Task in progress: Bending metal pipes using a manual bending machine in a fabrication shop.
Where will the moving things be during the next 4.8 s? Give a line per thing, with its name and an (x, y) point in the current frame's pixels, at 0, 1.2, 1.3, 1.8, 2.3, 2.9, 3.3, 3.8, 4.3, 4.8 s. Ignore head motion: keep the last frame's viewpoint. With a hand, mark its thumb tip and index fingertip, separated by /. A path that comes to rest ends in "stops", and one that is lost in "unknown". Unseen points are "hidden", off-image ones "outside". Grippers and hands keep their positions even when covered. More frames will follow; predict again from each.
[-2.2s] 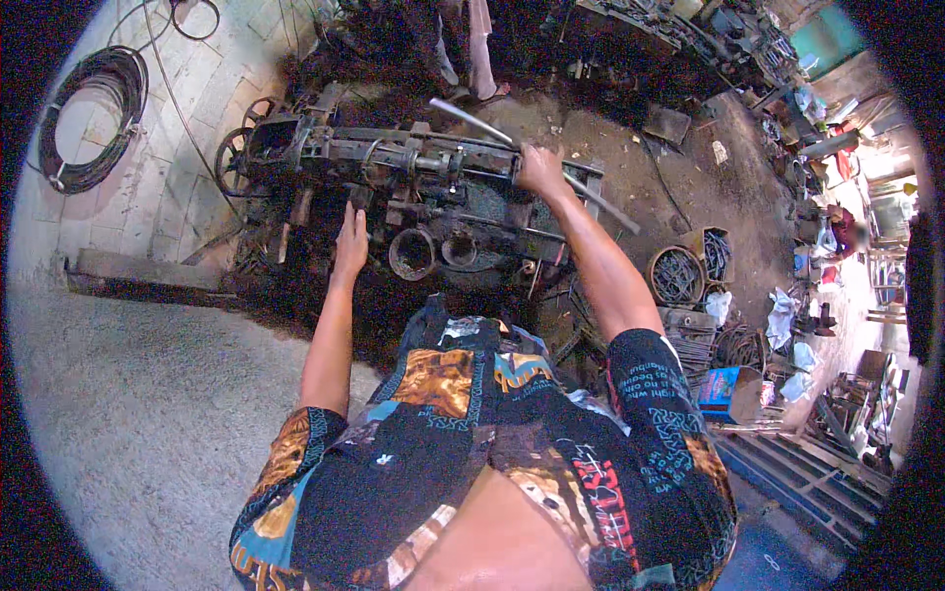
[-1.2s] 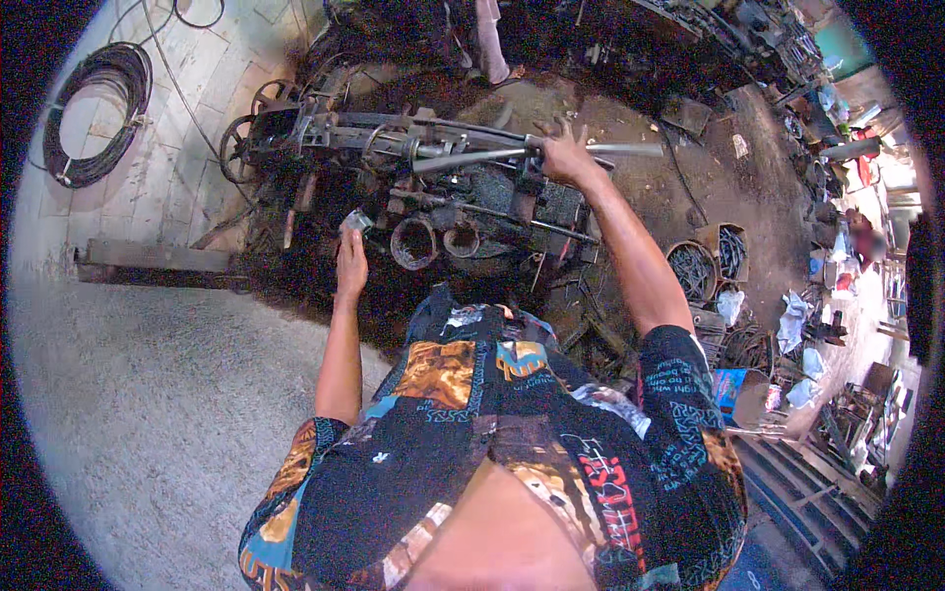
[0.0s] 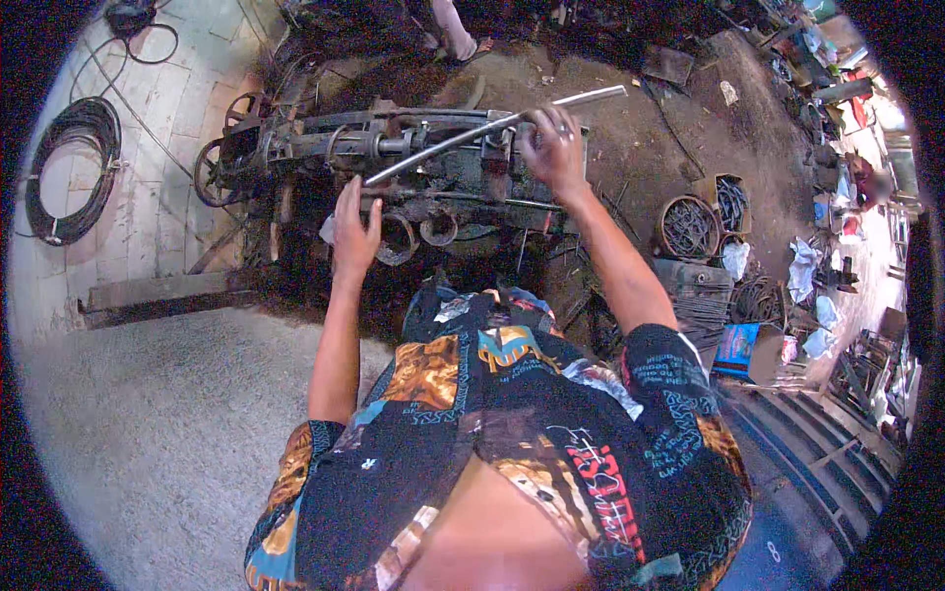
long silver metal bar: (505, 121) (556, 109) (565, 114) (556, 114) (555, 117) (537, 122) (549, 119) (536, 126) (537, 128) (529, 129)
thin steel rod: hidden (584, 173) (596, 173) (608, 171) (594, 179) (557, 163) (563, 167) (556, 158) (554, 159) (544, 158)
left hand: (376, 201)/(354, 178) (523, 149)/(513, 134) (533, 149)/(523, 131) (498, 168)/(491, 146) (493, 168)/(488, 146) (488, 169)/(480, 148) (495, 166)/(489, 144) (464, 189)/(447, 175) stops
right hand: (526, 131)/(527, 112) (588, 168)/(582, 175) (608, 172)/(599, 178) (621, 180)/(621, 165) (587, 181)/(581, 177) (545, 168)/(535, 155) (571, 172)/(563, 149) (564, 165)/(550, 149) (552, 164)/(548, 148) (542, 169)/(546, 144)

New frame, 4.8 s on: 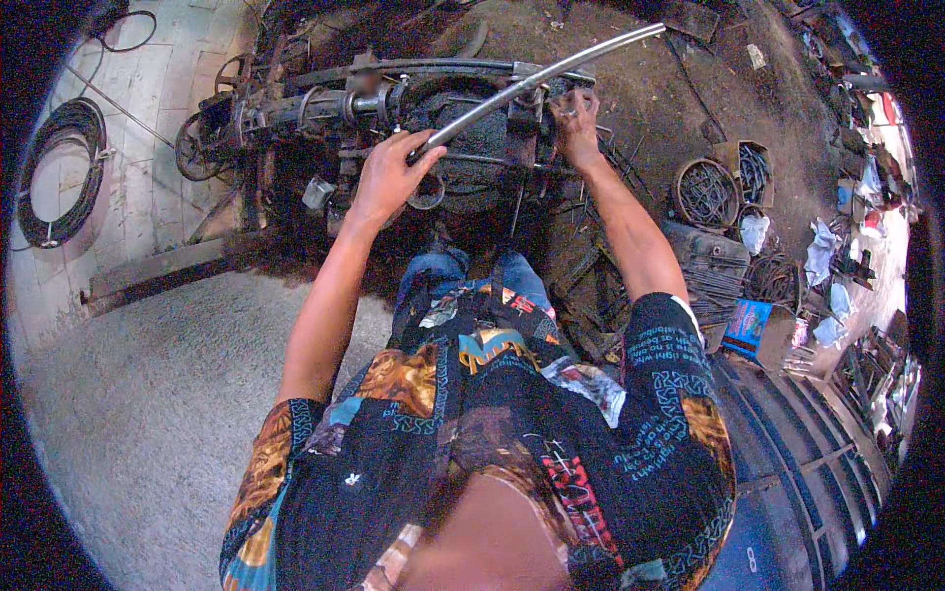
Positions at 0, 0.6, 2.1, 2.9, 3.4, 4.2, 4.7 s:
long silver metal bar: (529, 83) (542, 78) (566, 94) (565, 97) (553, 92) (555, 78) (537, 73)
right hand: (551, 126)/(556, 99) (604, 65)/(615, 32) (532, 72)/(545, 59) (507, 73)/(519, 59) (520, 188)/(542, 134) (561, 114)/(570, 74) (440, 98)/(452, 76)

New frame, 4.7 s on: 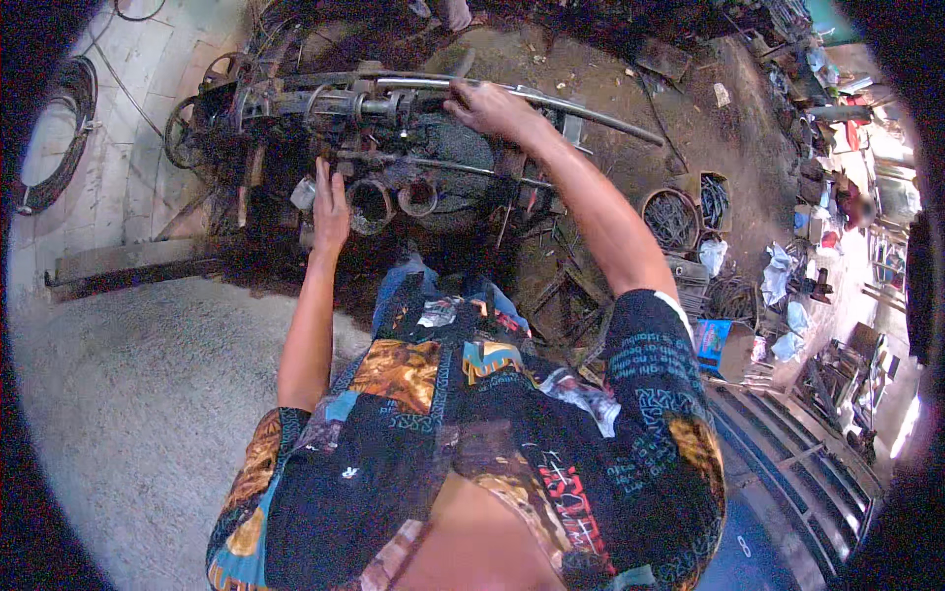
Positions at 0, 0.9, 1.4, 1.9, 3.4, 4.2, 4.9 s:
long silver metal bar: (524, 96) (525, 101) (534, 103) (542, 101) (559, 102) stops
small red-handled brush: hidden hidden hidden hidden hidden (537, 235) (480, 137)
dark sliding vise carriage: (512, 152) (512, 152) (512, 152) (512, 152) (534, 152) stops
left hand: (336, 175)/(318, 158) (443, 86)/(429, 80) (470, 46)/(454, 46) (469, 55)/(462, 49) (382, 176)/(367, 140) (302, 227)/(291, 213) (318, 196)/(310, 174)
right hand: (447, 108)/(457, 90) (622, 152)/(626, 144) (609, 182)/(621, 176) (615, 182)/(627, 175) (515, 211)/(530, 205) (526, 255)/(519, 254) (476, 152)/(481, 156)

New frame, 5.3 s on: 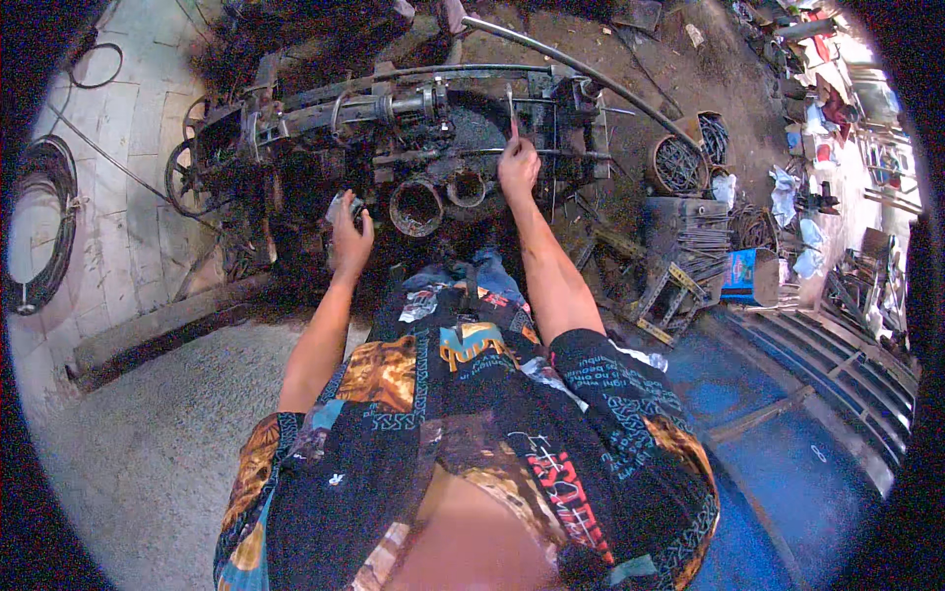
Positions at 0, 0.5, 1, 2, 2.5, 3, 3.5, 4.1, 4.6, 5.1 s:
small red-handled brush: (514, 118) (518, 118) (518, 125) (519, 147) (525, 150) (528, 153) (529, 136) (516, 128) (493, 120) (527, 128)
left hand: (364, 212)/(348, 192) (371, 200)/(357, 179) (377, 191)/(362, 169) (394, 184)/(379, 164) (394, 188)/(380, 168) (393, 190)/(378, 170) (392, 195)/(377, 173) (388, 196)/(372, 174) unknown
right hand: (514, 137)/(514, 144) (519, 135)/(519, 141) (521, 140)/(520, 148) (524, 159)/(522, 167) (528, 160)/(528, 168) (528, 160)/(529, 169) (529, 155)/(529, 162) (517, 132)/(513, 129) (486, 134)/(477, 135) (527, 144)/(528, 146)

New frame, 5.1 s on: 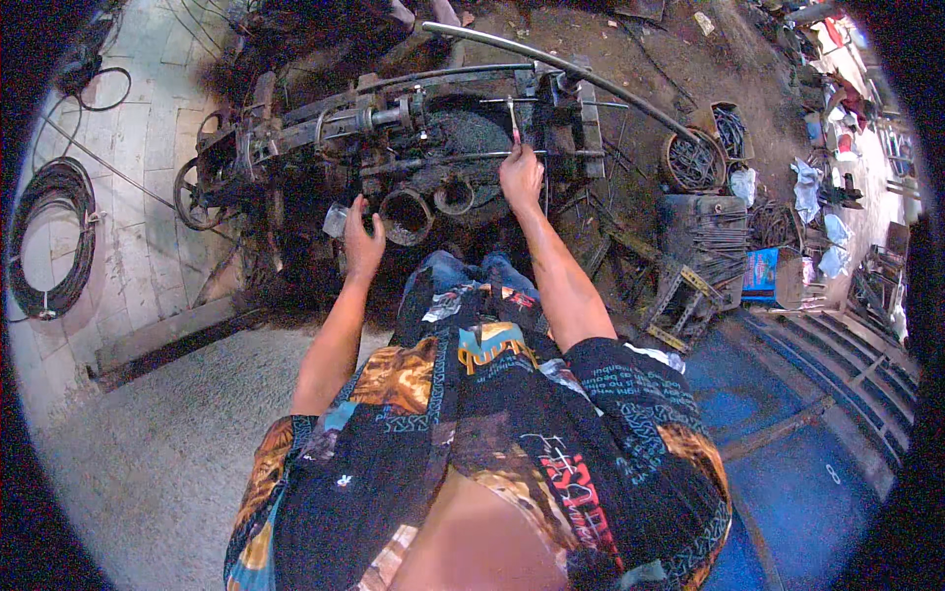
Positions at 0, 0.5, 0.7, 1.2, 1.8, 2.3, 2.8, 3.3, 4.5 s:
small red-handled brush: (515, 130) (512, 131) (492, 129) (516, 131) (534, 178) (571, 198) (568, 181) hidden hidden
right hand: (515, 147)/(518, 149) (512, 142)/(517, 145) (497, 142)/(500, 145) (519, 146)/(519, 152) (550, 191)/(543, 194) (566, 204)/(575, 199) (561, 179)/(572, 181) (594, 180)/(601, 181) (570, 163)/(591, 157)

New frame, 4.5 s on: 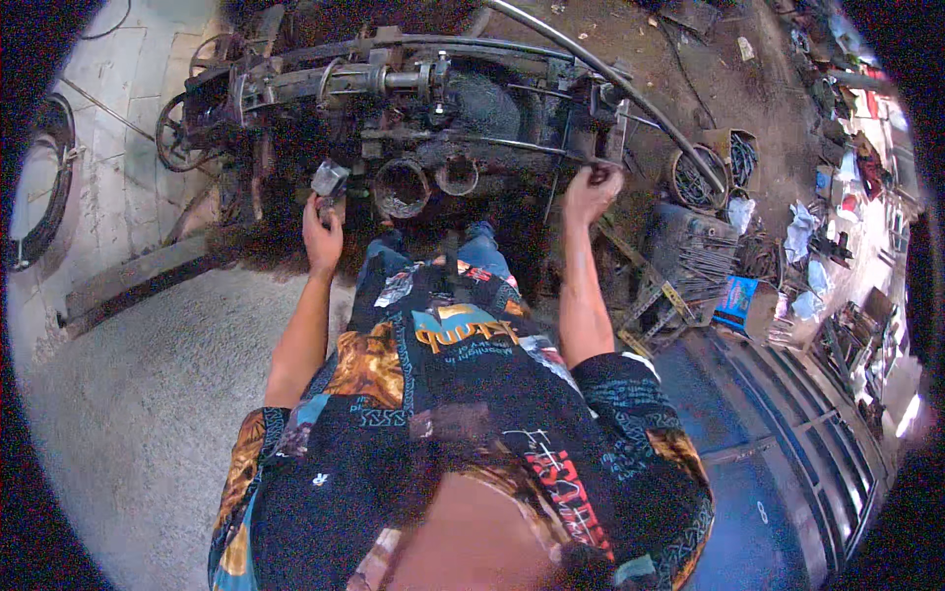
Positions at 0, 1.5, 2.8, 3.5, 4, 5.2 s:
spoked metal pulley wheel: (179, 133) (155, 150) (162, 129) (175, 124) stops
dark slim screwdriver-like tool: (591, 161) (254, 118) (247, 103) (190, 131) hidden hidden
left hand: (330, 211)/(314, 195) (184, 154)/(171, 149) (177, 118)/(177, 114) (186, 109)/(185, 110) stops
right hand: (584, 167)/(606, 166) (264, 135)/(272, 116) (256, 115)/(264, 105) (191, 132)/(200, 128) (196, 117)/(205, 113) (202, 113)/(210, 107)

